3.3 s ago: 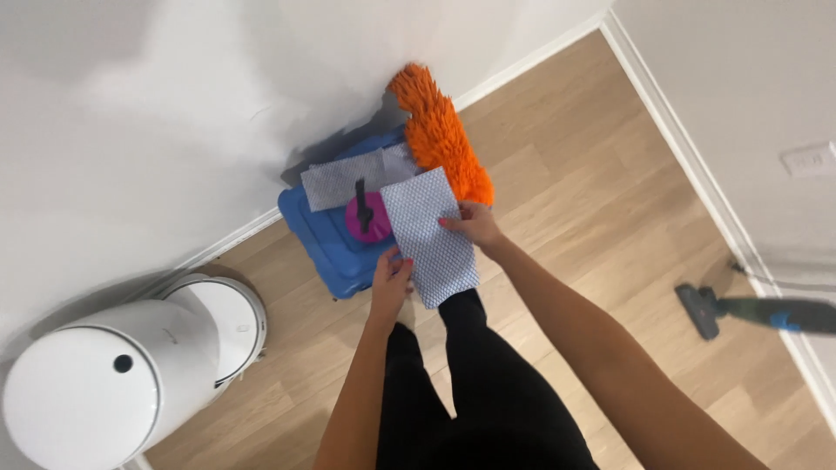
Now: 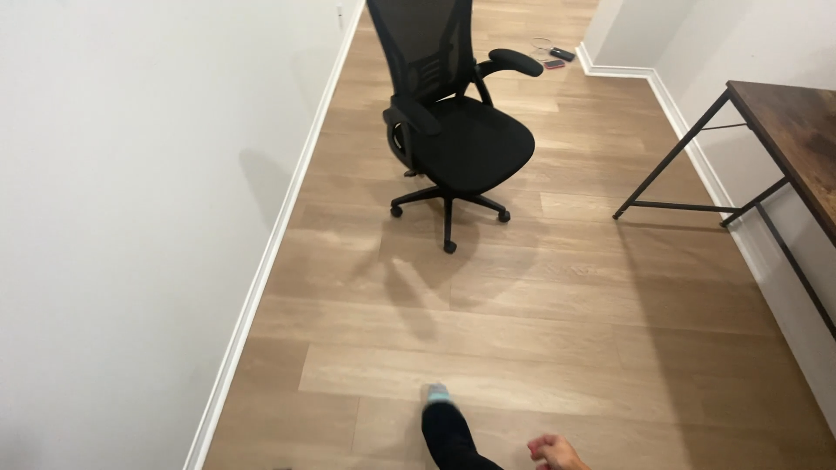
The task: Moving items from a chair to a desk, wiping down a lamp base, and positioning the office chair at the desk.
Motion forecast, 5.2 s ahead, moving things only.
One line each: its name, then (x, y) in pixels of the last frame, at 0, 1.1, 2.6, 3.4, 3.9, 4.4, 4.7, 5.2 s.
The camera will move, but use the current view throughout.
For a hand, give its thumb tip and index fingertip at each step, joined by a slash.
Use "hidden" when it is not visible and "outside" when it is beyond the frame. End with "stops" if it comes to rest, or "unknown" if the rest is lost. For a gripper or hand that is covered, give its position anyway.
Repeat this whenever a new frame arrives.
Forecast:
black office chair: (451, 127) (451, 127) (456, 119) (517, 199) (548, 268) (607, 309) (661, 319) (712, 330)
right hand: (533, 450)/(526, 446) (412, 127)/(408, 121) (367, 3)/outside (431, 101)/(452, 97) (490, 176)/(521, 181) (596, 251)/(625, 268) (683, 267)/(722, 295) (820, 305)/outside

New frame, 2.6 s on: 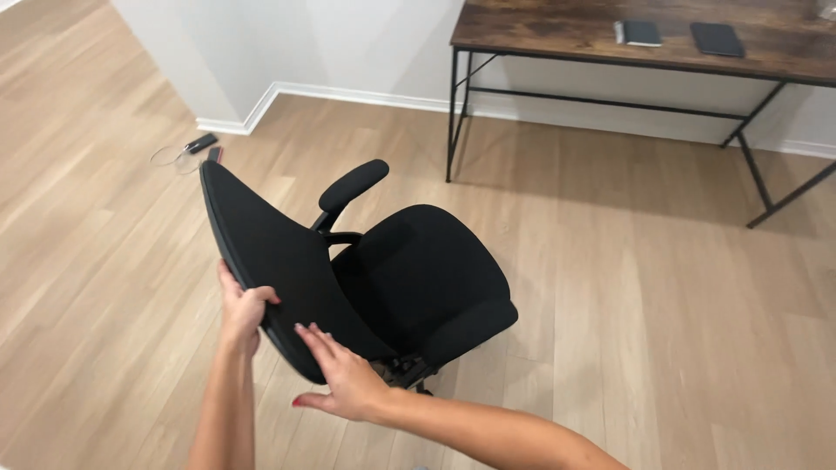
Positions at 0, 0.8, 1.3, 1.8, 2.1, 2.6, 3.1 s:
black office chair: (359, 295) (515, 256) (604, 251) (638, 218) (643, 184) (636, 158) (636, 139)
left hand: (276, 299)/(228, 256) (552, 237)/(518, 225) (718, 215)/(682, 206) (687, 162)/(658, 147) (696, 130)/(674, 118) (694, 81)/(672, 71) (690, 55)/(670, 47)
right hand: (298, 401)/(300, 326) (582, 316)/(584, 283) (754, 268)/(782, 236) outside (833, 145)/outside (811, 89)/(830, 82) (801, 51)/(816, 47)

